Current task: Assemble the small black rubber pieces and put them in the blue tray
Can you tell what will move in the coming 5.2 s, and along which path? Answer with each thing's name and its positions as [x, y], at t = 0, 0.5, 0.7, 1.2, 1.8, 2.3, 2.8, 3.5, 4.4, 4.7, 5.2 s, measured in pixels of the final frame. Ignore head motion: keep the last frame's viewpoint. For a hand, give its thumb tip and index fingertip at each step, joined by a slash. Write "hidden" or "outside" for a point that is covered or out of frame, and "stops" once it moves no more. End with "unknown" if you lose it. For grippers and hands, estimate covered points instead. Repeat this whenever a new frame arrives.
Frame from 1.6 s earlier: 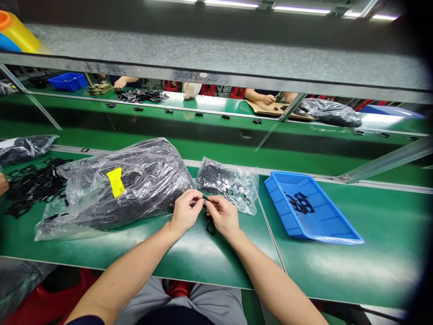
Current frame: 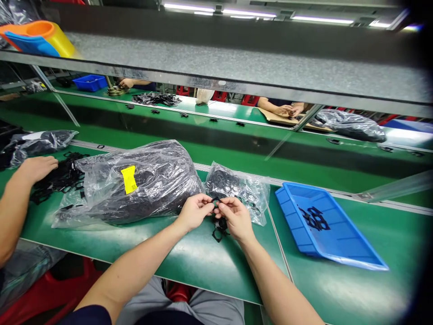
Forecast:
black rubber frame assembly: [216, 203] [215, 205] [215, 205] [214, 204] [214, 206] [216, 206] [216, 205] [217, 206] [297, 230] [331, 240] [331, 240]
left hand: [215, 205]/[214, 203] [214, 205]/[215, 203] [214, 205]/[214, 203] [214, 205]/[214, 203] [216, 206]/[215, 203] [217, 206]/[214, 204] [218, 207]/[213, 205] [217, 208]/[214, 205] [216, 215]/[220, 214] [218, 227]/[224, 226] [220, 231]/[224, 229]
right hand: [219, 204]/[221, 201] [218, 203]/[217, 202] [216, 205]/[217, 204] [217, 204]/[216, 207] [217, 205]/[216, 208] [218, 204]/[219, 208] [219, 205]/[220, 208] [218, 207]/[222, 208] [310, 194]/[304, 191] [240, 197]/[236, 195] [235, 199]/[232, 196]

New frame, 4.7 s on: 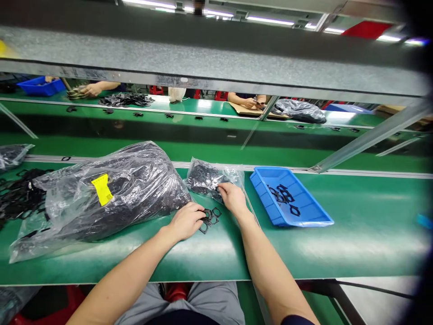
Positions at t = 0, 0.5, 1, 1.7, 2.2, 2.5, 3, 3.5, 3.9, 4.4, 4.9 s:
thin black rubber ring: hidden [207, 222] [202, 207] [196, 198] [198, 197] [197, 200] [198, 203] [196, 201] stops
black rubber frame piece: hidden hidden [219, 186] [201, 196] [200, 197] [199, 200] [199, 203] [197, 201] stops
left hand: [203, 220]/[208, 218] [205, 224]/[209, 222] [201, 206]/[205, 204] [194, 196]/[196, 196] [197, 198]/[194, 195] [197, 199]/[195, 196] [199, 201]/[196, 198] [198, 202]/[195, 199] [198, 201]/[195, 198] stops
right hand: [220, 189]/[217, 187] [216, 191]/[213, 189] [221, 184]/[221, 186] [204, 192]/[206, 194] [202, 197]/[205, 195] [200, 198]/[204, 199] [200, 204]/[204, 203] [199, 201]/[198, 202] [199, 200]/[199, 197] stops

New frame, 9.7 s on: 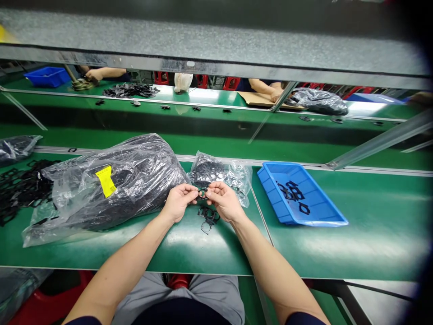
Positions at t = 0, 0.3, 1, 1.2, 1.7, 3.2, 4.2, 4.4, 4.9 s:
right hand: [206, 192]/[211, 187] [206, 193]/[211, 188] [206, 191]/[206, 188] [206, 191]/[206, 187] [205, 192]/[204, 190] [203, 198]/[197, 195] [199, 198]/[199, 192] stops

